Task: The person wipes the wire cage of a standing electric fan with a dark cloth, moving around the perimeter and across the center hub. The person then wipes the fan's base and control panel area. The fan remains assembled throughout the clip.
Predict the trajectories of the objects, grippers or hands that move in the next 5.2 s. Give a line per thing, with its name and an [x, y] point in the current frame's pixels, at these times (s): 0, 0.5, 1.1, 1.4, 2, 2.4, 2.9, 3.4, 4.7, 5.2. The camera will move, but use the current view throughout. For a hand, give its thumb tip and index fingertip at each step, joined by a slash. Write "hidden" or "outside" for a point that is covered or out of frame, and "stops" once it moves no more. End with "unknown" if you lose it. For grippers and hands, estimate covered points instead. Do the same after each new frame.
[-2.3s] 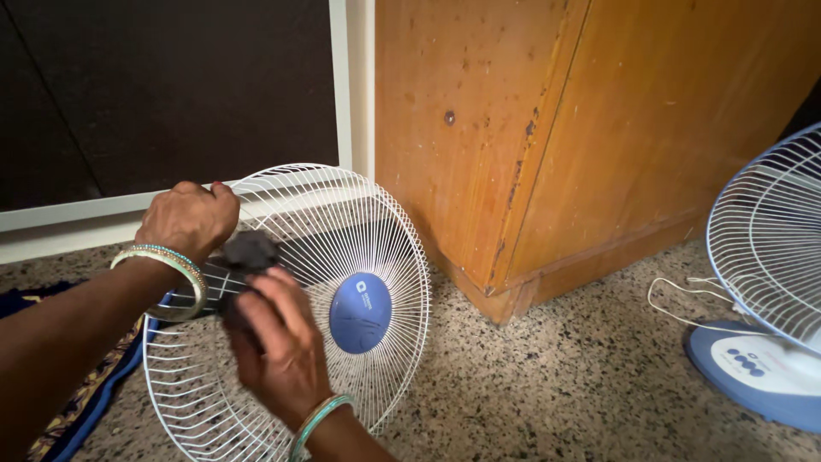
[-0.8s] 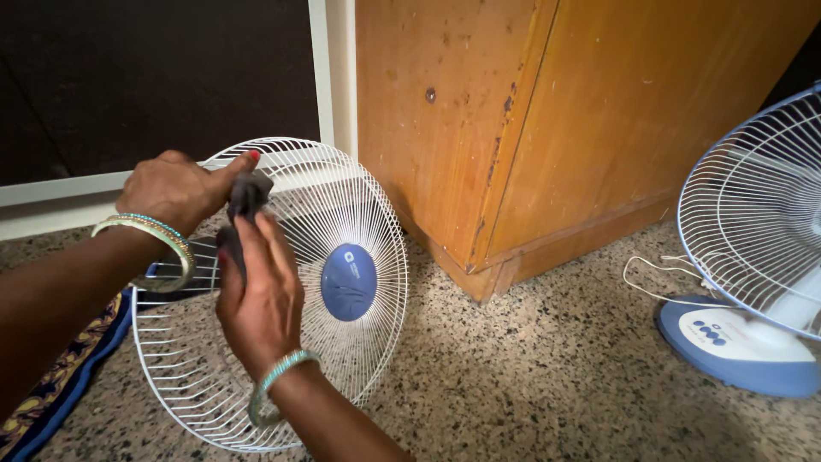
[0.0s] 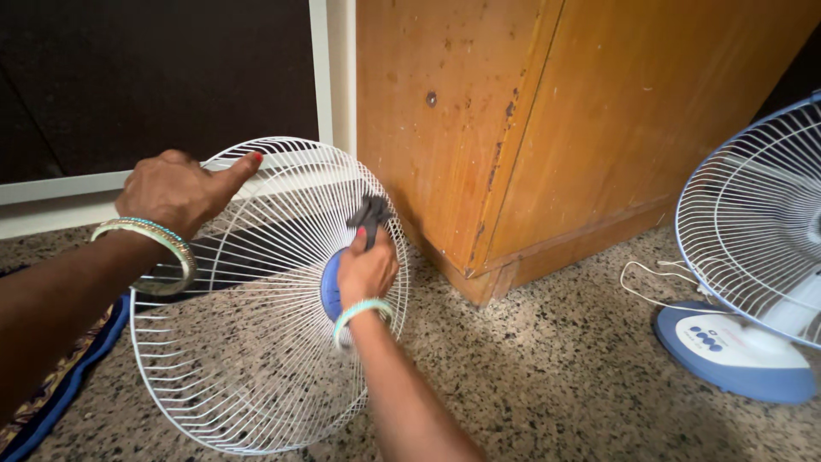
white wire fan grille: [310, 287] [335, 291] [293, 288] [289, 290] [287, 300] [287, 248] [270, 255] [236, 241] [274, 240] [300, 236]
dark cloth: [369, 216] [270, 201] [268, 147] [271, 208] [268, 203] [240, 320] [190, 306] [282, 257] [283, 254] [231, 284]
left hand: [257, 162]/[207, 203] [211, 157]/[203, 199] [258, 141]/[241, 167] [259, 132]/[240, 170] [251, 174]/[221, 172] [229, 165]/[215, 140] [165, 179]/[157, 154] [59, 263]/[41, 228] [94, 294]/[72, 224] [116, 265]/[98, 198]
right hand: [359, 232]/[366, 227] [268, 226]/[286, 200] [268, 149]/[295, 156] [263, 190]/[287, 183] [257, 218]/[268, 217] [243, 336]/[239, 304] [192, 328]/[188, 312] [278, 203]/[290, 226] [274, 194]/[277, 166] [148, 280]/[124, 254]

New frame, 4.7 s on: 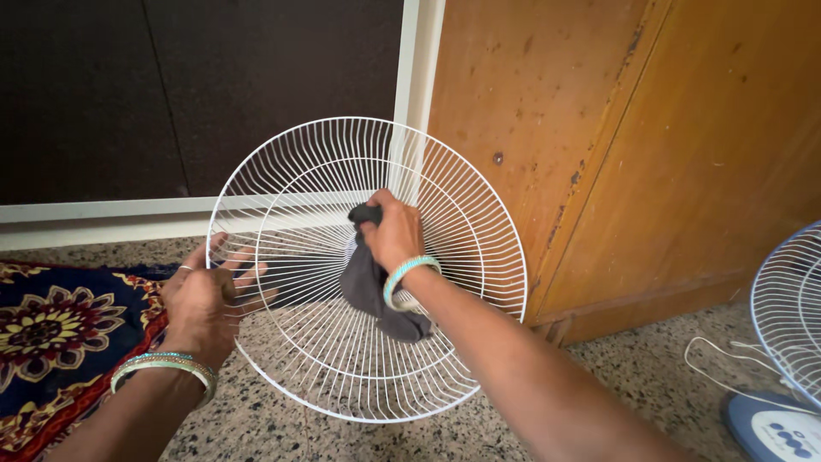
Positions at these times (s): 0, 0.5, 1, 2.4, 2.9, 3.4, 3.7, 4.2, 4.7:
white wire fan grille: [366, 267] [383, 266] [399, 259] [411, 258] [390, 243] [405, 245] [392, 244] [379, 259] [406, 272]
dark cloth: [367, 280] [325, 301] [359, 265] [333, 346] [313, 314] [310, 265] [323, 232] [335, 265] [329, 308]
left hand: [231, 295]/[219, 236] [241, 272]/[235, 217] [247, 243]/[245, 208] [268, 252]/[266, 196] [256, 253]/[244, 205] [265, 244]/[259, 186] [256, 236]/[250, 182] [255, 231]/[251, 186] [267, 247]/[274, 194]
right hand: [367, 226]/[372, 203] [264, 289]/[250, 265] [378, 210]/[397, 201] [304, 266]/[301, 244] [312, 317]/[306, 300] [314, 209]/[324, 188] [354, 181]/[373, 136] [325, 184]/[327, 155] [300, 226]/[316, 194]

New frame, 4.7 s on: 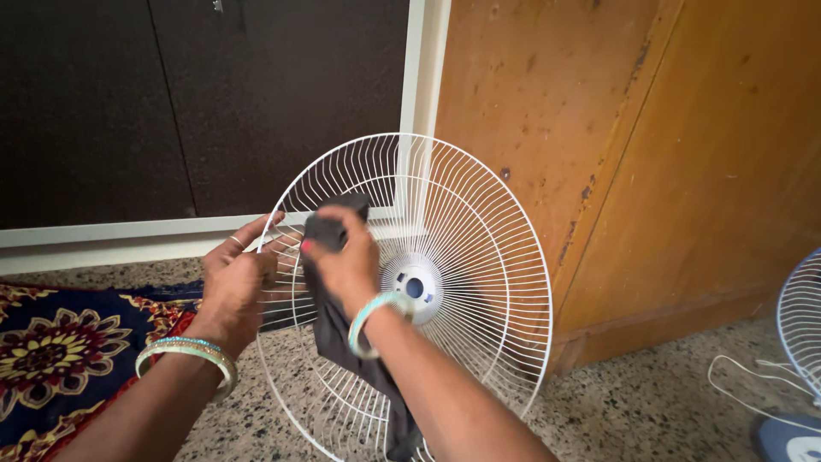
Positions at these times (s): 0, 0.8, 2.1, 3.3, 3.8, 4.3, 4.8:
white wire fan grille: [409, 290] [421, 283] [409, 293] [376, 302] [389, 304] [385, 327] [396, 317]
dark cloth: [333, 327] [354, 344] [359, 278] [333, 269] [320, 294] [357, 272] [357, 288]
left hand: [273, 269]/[279, 216] [283, 235]/[284, 213] [275, 235]/[281, 210] [258, 236]/[259, 210] [279, 256]/[284, 198] [251, 287]/[262, 236] [302, 250]/[308, 239]
right hand: [305, 247]/[320, 215] [306, 231]/[315, 197] [306, 249]/[295, 229] [341, 168]/[337, 148] [320, 198]/[294, 185] [421, 184]/[402, 162] [386, 193]/[369, 183]

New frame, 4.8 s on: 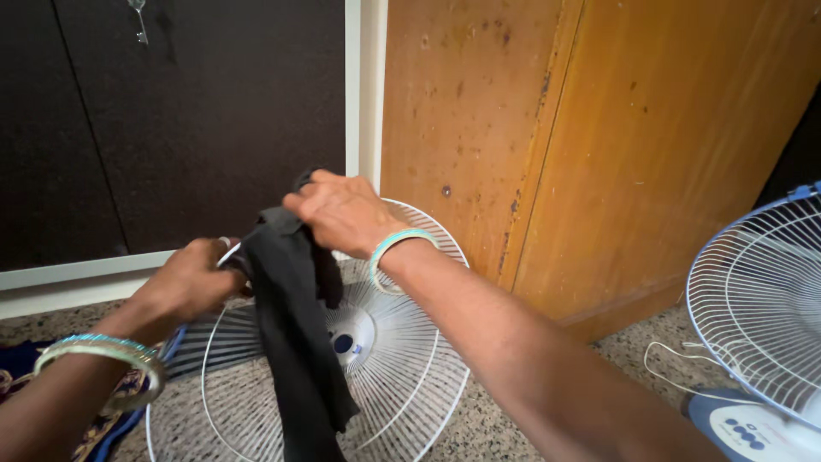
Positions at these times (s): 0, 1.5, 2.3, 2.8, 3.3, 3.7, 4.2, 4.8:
white wire fan grille: [340, 340] [317, 346] [322, 344] [356, 321] [368, 333] [384, 345] [409, 329] [376, 272]
dark cloth: [295, 314] [247, 324] [344, 257] [278, 259] [335, 402] [349, 446] [384, 336] [300, 366]
left hand: [238, 281]/[247, 270] [230, 260]/[221, 257] [246, 258]/[240, 248] [259, 238]/[256, 238] [276, 251]/[281, 246] [298, 248]/[301, 247] [329, 210]/[329, 217] [258, 177]/[266, 182]
right hand: [320, 220]/[303, 211] [269, 261]/[254, 234] [360, 226]/[363, 211] [293, 252]/[307, 250] [299, 234]/[324, 217] [279, 334]/[272, 285] [411, 211]/[440, 199] [247, 290]/[245, 270]

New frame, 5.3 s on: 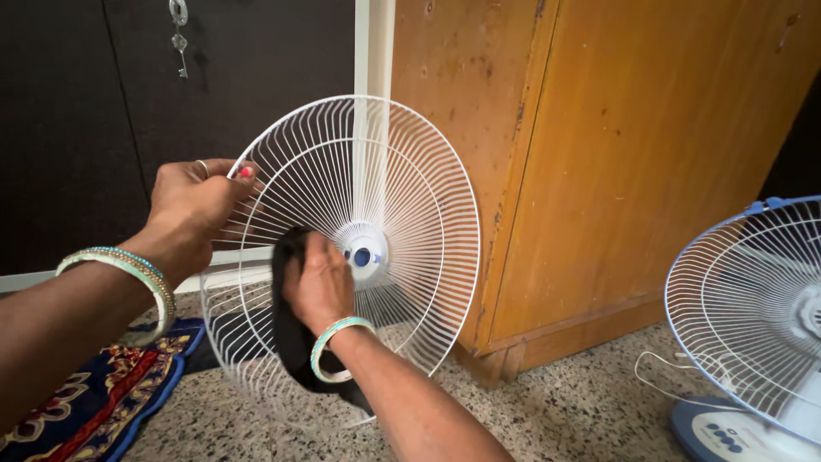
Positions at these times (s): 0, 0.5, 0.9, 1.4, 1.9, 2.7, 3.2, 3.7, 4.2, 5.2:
white wire fan grille: [357, 257] [357, 264] [353, 278] [354, 290] [349, 285] [366, 292] [352, 298] [368, 305] [420, 287] [565, 291]
dark cloth: [291, 334] [304, 341] [304, 353] [320, 370] [282, 386] [316, 411] [322, 371] [352, 368] [383, 389] [486, 363]
left hand: [252, 171]/[255, 174] [260, 182]/[260, 178] [255, 187]/[254, 188] [276, 199]/[268, 197] [268, 198]/[262, 193] [268, 201]/[272, 202] [256, 212]/[257, 208] [267, 216]/[271, 213] [316, 206]/[320, 203] [514, 169]/[505, 162]
right hand: [294, 261]/[308, 246] [294, 215]/[301, 216] [293, 207]/[298, 213] [315, 227]/[320, 232] [246, 246]/[256, 234] [272, 270]/[281, 267] [347, 245]/[359, 241] [406, 257]/[419, 260] [408, 328]/[424, 324] [507, 185]/[502, 195]

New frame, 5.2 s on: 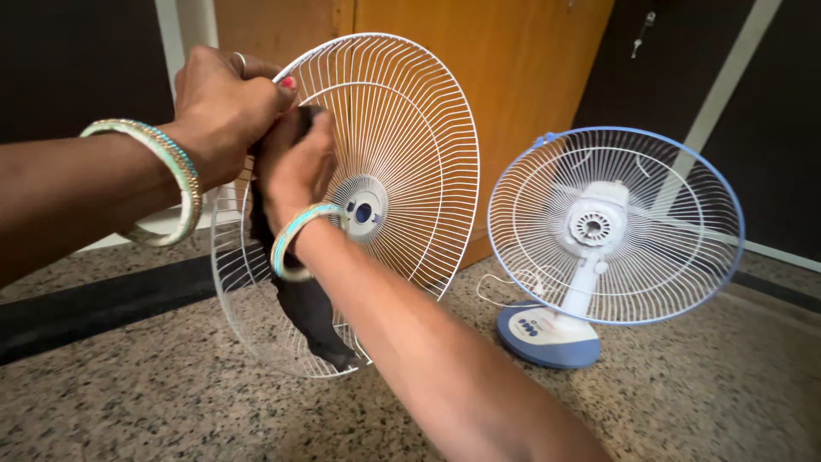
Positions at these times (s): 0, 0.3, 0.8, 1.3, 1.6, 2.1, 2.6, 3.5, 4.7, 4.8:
white wire fan grille: [358, 209] [394, 218] [450, 271] [531, 322] [551, 348] [630, 432] outside outside outside outside
dark cloth: [295, 289] [320, 333] [439, 334] [542, 372] [550, 401] outside outside outside [620, 412] [603, 405]
left hand: [286, 85]/[280, 79] [316, 102]/[309, 104] [428, 156]/[420, 161] [474, 224]/[475, 225] [486, 256]/[486, 255] [538, 342]/[534, 346] [574, 394]/[573, 404] outside [619, 355]/[616, 355] [604, 343]/[605, 353]
right hand: [291, 106]/[295, 119] [281, 263]/[281, 245] [447, 260]/[454, 257] [551, 291]/[552, 296] [560, 299]/[566, 289] [619, 364]/[598, 361] [653, 416]/[642, 413] [731, 435]/[724, 424] [641, 329]/[625, 339] [626, 317]/[611, 327]

